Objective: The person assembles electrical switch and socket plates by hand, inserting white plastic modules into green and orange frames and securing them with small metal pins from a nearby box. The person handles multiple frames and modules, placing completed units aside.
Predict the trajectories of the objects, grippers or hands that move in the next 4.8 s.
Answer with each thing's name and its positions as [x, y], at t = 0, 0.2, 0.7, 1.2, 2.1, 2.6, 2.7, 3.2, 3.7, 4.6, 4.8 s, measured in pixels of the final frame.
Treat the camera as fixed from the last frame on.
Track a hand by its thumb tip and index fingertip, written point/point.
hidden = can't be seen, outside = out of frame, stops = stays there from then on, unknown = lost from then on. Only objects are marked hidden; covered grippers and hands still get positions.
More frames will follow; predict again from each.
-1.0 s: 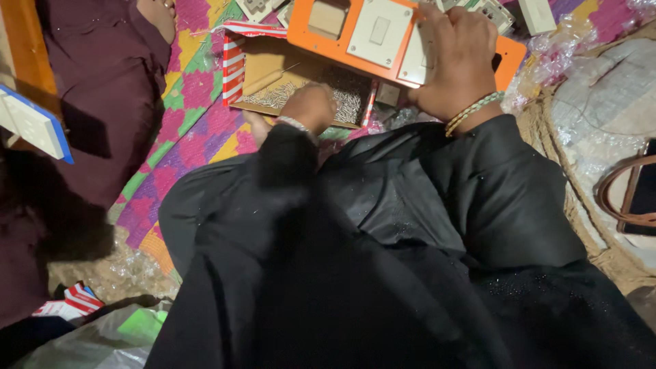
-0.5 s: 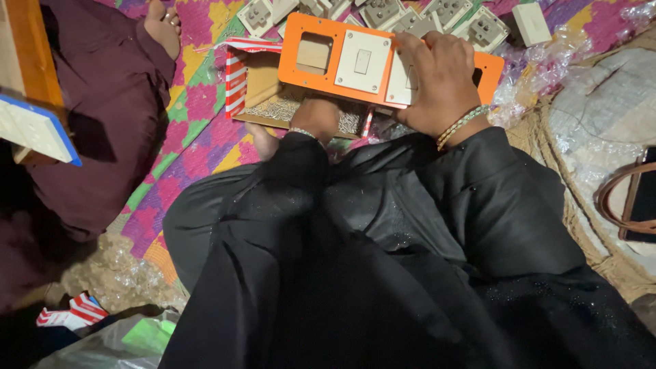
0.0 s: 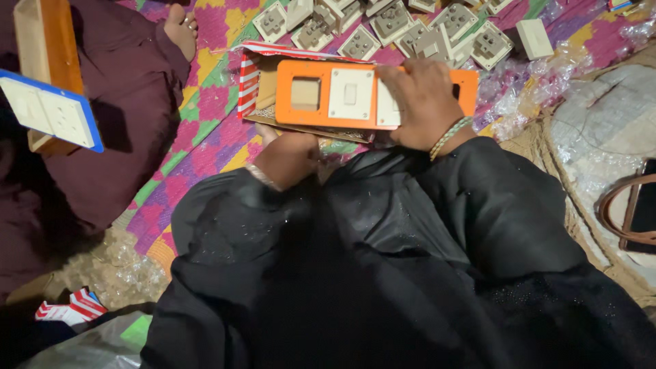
orange frame with two white switches: [375, 96] [328, 115] [322, 118] [316, 111] [310, 108] [306, 109] [309, 111] stops
left hand: [314, 146]/[313, 137] [292, 143]/[296, 143] [217, 86]/[215, 80] [248, 113]/[245, 114] [249, 111]/[243, 114] [307, 97]/[305, 96] [315, 93]/[311, 90] [317, 101]/[311, 92] [315, 118]/[310, 90] [315, 119]/[314, 90] [314, 119]/[314, 95]
right hand: [392, 129]/[381, 70] [346, 140]/[324, 92] [345, 141]/[316, 92] [366, 128]/[357, 69] [342, 136]/[342, 79] [344, 143]/[338, 76] [345, 141]/[339, 80] stops

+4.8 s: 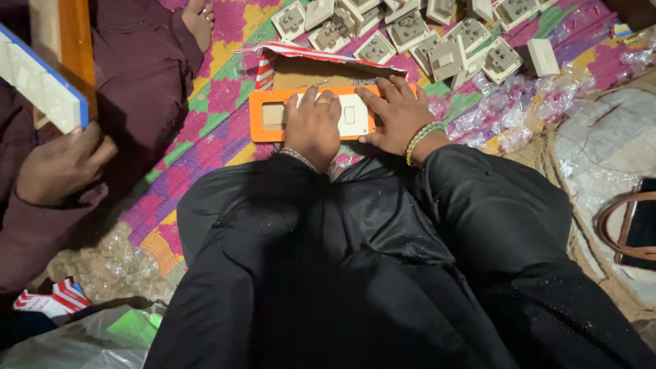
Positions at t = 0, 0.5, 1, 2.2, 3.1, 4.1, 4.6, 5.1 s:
orange frame with two white switches: [332, 114] [334, 111] [332, 112] [361, 75] [348, 99] [347, 96] [349, 84] [349, 84]
left hand: [334, 119]/[337, 95] [332, 120]/[336, 92] [333, 94]/[333, 92] [364, 124]/[360, 124] [345, 143]/[343, 140] [349, 119]/[344, 108] [346, 123]/[345, 94] [370, 148]/[364, 143]
right hand: [364, 141]/[361, 87] [363, 139]/[363, 87] [363, 141]/[363, 89] [392, 115]/[405, 54] [381, 125]/[384, 75] [387, 129]/[382, 78] [382, 132]/[388, 76] [384, 130]/[389, 75]

